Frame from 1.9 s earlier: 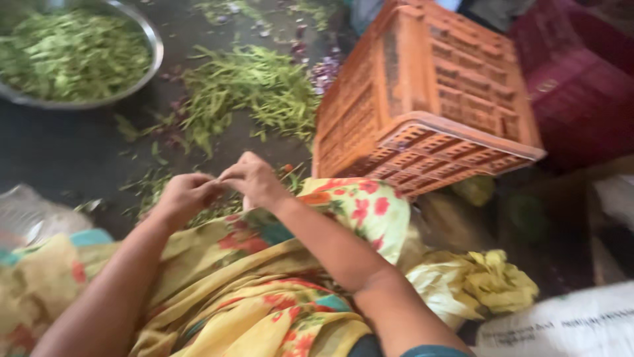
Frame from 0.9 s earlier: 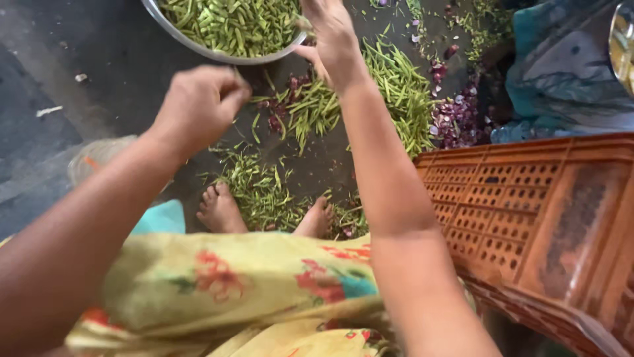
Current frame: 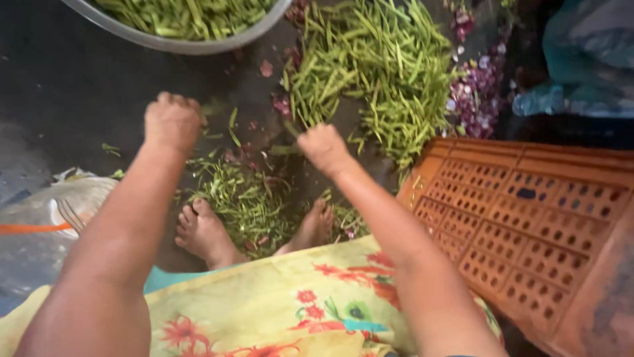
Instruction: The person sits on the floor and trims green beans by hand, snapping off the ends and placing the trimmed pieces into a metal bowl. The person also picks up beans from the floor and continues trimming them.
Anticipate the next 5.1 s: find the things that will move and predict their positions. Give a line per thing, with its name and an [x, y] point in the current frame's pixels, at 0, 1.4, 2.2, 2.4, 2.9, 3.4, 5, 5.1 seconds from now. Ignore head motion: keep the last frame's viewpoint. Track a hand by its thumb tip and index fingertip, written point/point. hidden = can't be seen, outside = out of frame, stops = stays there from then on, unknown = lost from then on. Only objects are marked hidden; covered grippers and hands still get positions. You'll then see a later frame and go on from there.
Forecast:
bunch of green beans: [292, 134] [338, 130] [331, 143] [316, 149] [291, 182] [279, 153] [272, 119] [277, 123]
left hand: [205, 114]/[193, 105] [237, 124]/[223, 106] [222, 141]/[220, 130] [228, 142]/[220, 134] [264, 140]/[272, 141] [275, 136]/[268, 149] [319, 104]/[315, 117] [324, 100]/[322, 111]
right hand: [301, 143]/[300, 141] [329, 138]/[338, 124] [326, 157]/[329, 150] [313, 161]/[321, 153] [303, 183]/[303, 176] [280, 165]/[285, 158] [283, 158]/[288, 138] [287, 169]/[291, 142]

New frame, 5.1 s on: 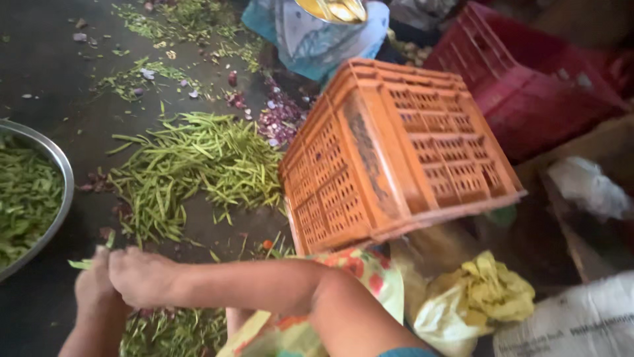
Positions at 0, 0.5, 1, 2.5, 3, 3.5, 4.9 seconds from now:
bunch of green beans: [91, 260] [25, 339] outside [106, 316] [81, 324] [53, 332] [97, 318]
left hand: [112, 219]/[129, 225] outside/[7, 313] outside/[91, 345] [132, 311]/[141, 305] [138, 285]/[142, 280] [85, 322]/[92, 316] [129, 311]/[134, 304]
right hand: [126, 282]/[118, 262] [87, 321]/[76, 301] outside [143, 299]/[137, 294] unknown

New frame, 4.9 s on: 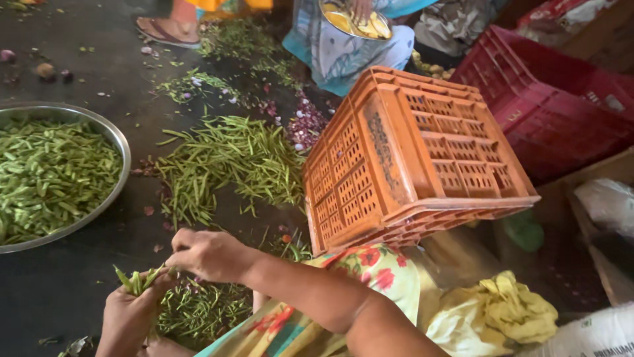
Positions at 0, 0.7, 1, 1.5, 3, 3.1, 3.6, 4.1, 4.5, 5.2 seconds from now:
bunch of green beans: [137, 282] [142, 270] [149, 270] [148, 269] [139, 270] [127, 270] [140, 269] [144, 267] [148, 266] [135, 269]
snapped green bean pieces: hidden [204, 225] hidden hidden [213, 219] [215, 220] [197, 233] [178, 247] hidden hidden
left hand: [164, 280]/[168, 275] [165, 257]/[173, 254] [173, 262]/[179, 261] [171, 267]/[175, 265] [166, 263]/[170, 262] [158, 261]/[164, 261] [167, 263]/[172, 267] [170, 264]/[176, 259] [173, 264]/[177, 268] [164, 256]/[168, 256]
right hand: [181, 267]/[173, 265] [206, 219]/[200, 213] [175, 252]/[175, 248] [175, 266]/[164, 257] [209, 197]/[208, 199] [205, 203]/[205, 207] [176, 269]/[174, 262] [182, 234]/[184, 234] [180, 258]/[166, 258] [178, 248]/[178, 245]

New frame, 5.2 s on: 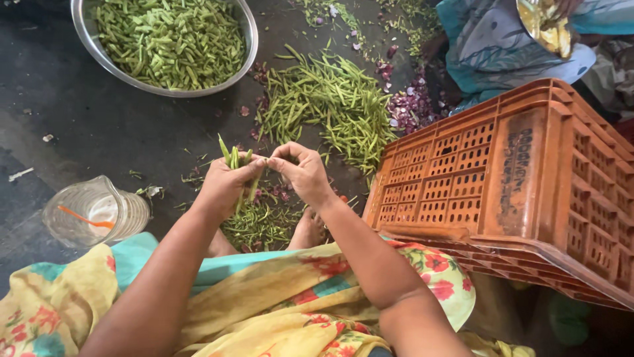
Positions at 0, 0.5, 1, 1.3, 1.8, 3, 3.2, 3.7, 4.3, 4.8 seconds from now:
bunch of green beans: [235, 160] [229, 157] [242, 166] [241, 160] [237, 164] [238, 159] [211, 149] [213, 152] [204, 147] [234, 160]
snapped green bean pieces: hidden hidden hidden [284, 154] hidden hidden hidden [269, 162] [266, 156] [270, 156]
left hand: [260, 162]/[262, 164] [255, 165]/[256, 165] [259, 177]/[263, 179] [263, 163]/[270, 167] [261, 169]/[267, 171] [260, 164]/[262, 167] [239, 148]/[243, 149] [239, 154]/[242, 159] [233, 147]/[237, 149] [255, 169]/[258, 165]
right hand: [274, 161]/[275, 158] [266, 181]/[260, 167] [270, 178]/[267, 171] [295, 143]/[290, 147] [271, 155]/[268, 157] [273, 174]/[272, 175] [268, 193]/[271, 195] [266, 172]/[263, 171] [265, 171]/[265, 172] [272, 171]/[268, 157]

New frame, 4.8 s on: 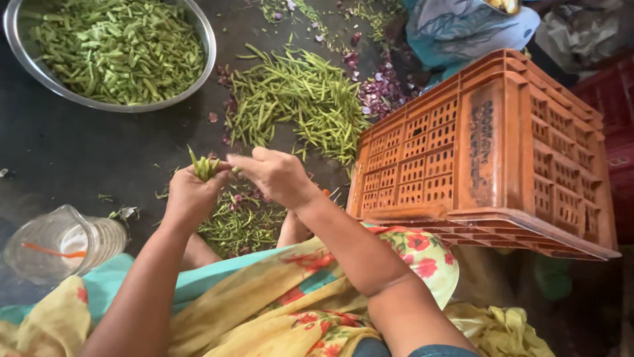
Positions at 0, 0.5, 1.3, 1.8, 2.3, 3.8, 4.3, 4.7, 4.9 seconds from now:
bunch of green beans: [204, 168] [204, 175] [221, 178] [205, 170] [198, 170] [221, 175] [208, 171] [213, 174] [207, 170]
snapped green bean pieces: [240, 159] [244, 159] [269, 152] [285, 147] hidden [291, 154] [242, 167] [248, 164] [252, 162]
left hand: [228, 173]/[230, 170] [229, 177]/[233, 182] [228, 183]/[230, 175] [231, 169]/[238, 168] [222, 168]/[224, 169] [243, 184]/[246, 172] [226, 177]/[230, 169] [228, 182]/[229, 178] [231, 176]/[234, 176]
right hand: [244, 174]/[237, 160] [245, 169]/[239, 172] [245, 177]/[244, 176] [280, 134]/[275, 133] [230, 193]/[232, 189] [284, 137]/[279, 136] [248, 165]/[247, 163] [243, 177]/[239, 176] [240, 173]/[239, 172]

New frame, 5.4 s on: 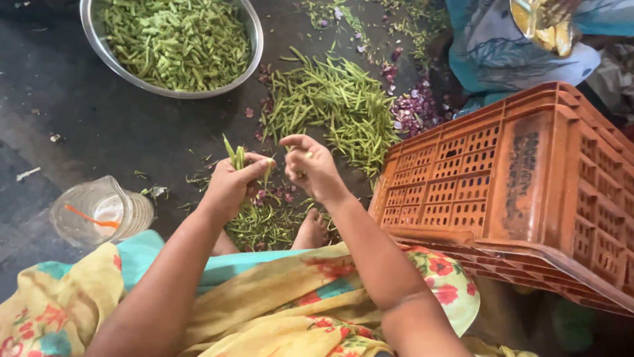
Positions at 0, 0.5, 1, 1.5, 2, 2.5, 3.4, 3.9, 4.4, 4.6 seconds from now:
bunch of green beans: [237, 158] [221, 156] [239, 161] [248, 164] [258, 174] [259, 179] [246, 166] [242, 164] [228, 167] [219, 162]
snapped green bean pieces: [295, 159] [284, 162] [273, 166] [296, 169] [293, 166] hidden hidden hidden hidden [298, 164]
left hand: [263, 162]/[268, 164] [246, 156]/[251, 157] [261, 171]/[266, 169] [273, 175]/[274, 175] [266, 185]/[268, 175] [265, 187]/[264, 183] [263, 174]/[262, 175] [262, 173]/[267, 171] [252, 171]/[257, 168] [248, 162]/[254, 159]
right hand: [292, 152]/[287, 146] [252, 198]/[257, 195] [279, 169]/[274, 159] [296, 154]/[294, 156] [272, 165]/[269, 161] [264, 174]/[264, 168] [268, 181]/[273, 180] [280, 159]/[277, 150] [270, 164]/[266, 162] [300, 141]/[294, 151]

